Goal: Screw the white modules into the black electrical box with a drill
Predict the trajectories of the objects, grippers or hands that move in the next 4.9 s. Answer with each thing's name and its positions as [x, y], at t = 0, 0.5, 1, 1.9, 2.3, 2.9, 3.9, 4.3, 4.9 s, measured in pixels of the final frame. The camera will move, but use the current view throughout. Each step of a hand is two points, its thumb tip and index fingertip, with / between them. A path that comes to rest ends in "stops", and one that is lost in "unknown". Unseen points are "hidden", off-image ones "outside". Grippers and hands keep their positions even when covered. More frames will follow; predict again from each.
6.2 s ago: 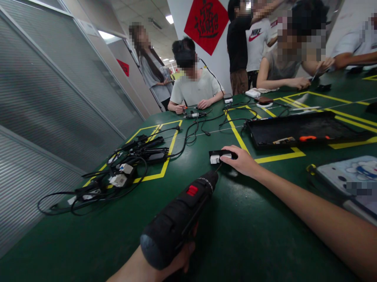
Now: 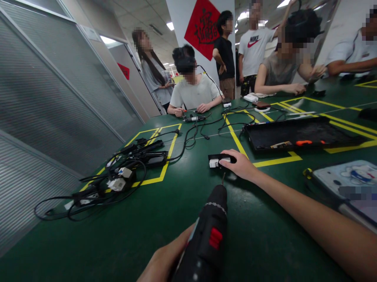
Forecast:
small black clamp: hidden [221, 164] [220, 164] [220, 164] [220, 165] [220, 165] [146, 194] [129, 201] [121, 208]
right hand: [221, 162]/[221, 155] [222, 161]/[221, 155] [224, 159]/[221, 155] [226, 155]/[222, 154] stops

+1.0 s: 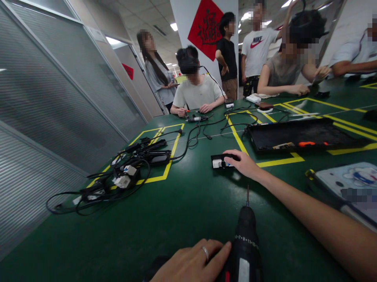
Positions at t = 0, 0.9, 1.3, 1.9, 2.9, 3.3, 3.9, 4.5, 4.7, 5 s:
small black clamp: [223, 163] [223, 163] [223, 165] [222, 164] [151, 191] [134, 197] [127, 204] [122, 210] stops
left hand: outside/[236, 244] [224, 173]/[224, 158] [223, 170]/[224, 160] [223, 171]/[225, 160] [152, 195]/[155, 187] [138, 200]/[141, 196] [132, 203]/[135, 201] [119, 213]/[134, 200] [120, 212]/[135, 200] [114, 213]/[132, 203]

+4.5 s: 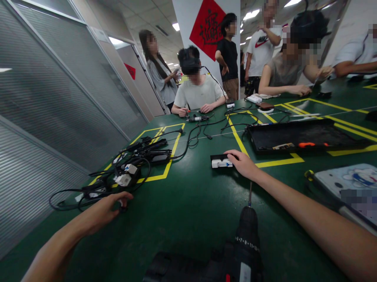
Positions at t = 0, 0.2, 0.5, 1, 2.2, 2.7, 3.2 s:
black electrical box: [222, 160] [222, 160] [222, 160] [223, 161] hidden hidden [75, 243]
white module block: [222, 163] [222, 163] [222, 163] [222, 163] [226, 156] [225, 154] [206, 152]
left hand: [119, 210]/[135, 198] [120, 210]/[135, 198] [114, 210]/[132, 201] [185, 184]/[192, 171] unknown
right hand: [229, 155]/[224, 154] [229, 155]/[224, 154] [229, 155]/[224, 155] [226, 168]/[222, 156] [228, 157]/[227, 154] [226, 154]/[225, 152] [221, 152]/[216, 151]

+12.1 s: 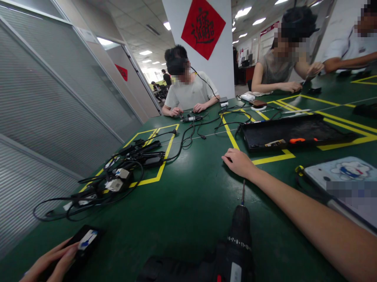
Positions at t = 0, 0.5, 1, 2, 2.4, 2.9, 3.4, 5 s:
black electrical box: hidden hidden [187, 169] [215, 164] stops
white module block: hidden hidden [189, 170] [217, 166] stops
right hand: [223, 158]/[226, 161] [224, 154]/[226, 159] [208, 172]/[208, 155] [216, 175]/[212, 155] [219, 178]/[213, 155] [217, 177]/[213, 156] [216, 177]/[213, 157] [223, 151]/[221, 156]

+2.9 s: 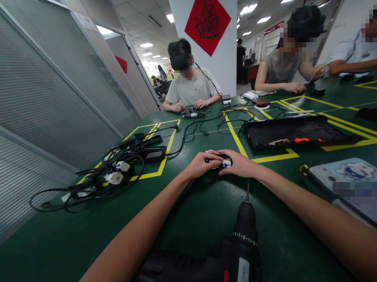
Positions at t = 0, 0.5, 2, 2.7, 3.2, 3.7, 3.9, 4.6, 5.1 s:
black and red cordless drill: [237, 259] [237, 259] [237, 259] [238, 268] [130, 224] [133, 213] [130, 224] [129, 219] [136, 212]
right hand: [220, 174]/[217, 153] [220, 173]/[217, 153] [228, 147]/[225, 152] [231, 145]/[226, 151] [240, 139]/[231, 147] [240, 140]/[233, 145] [239, 141]/[232, 146] [243, 152]/[245, 151] [244, 152]/[245, 151]

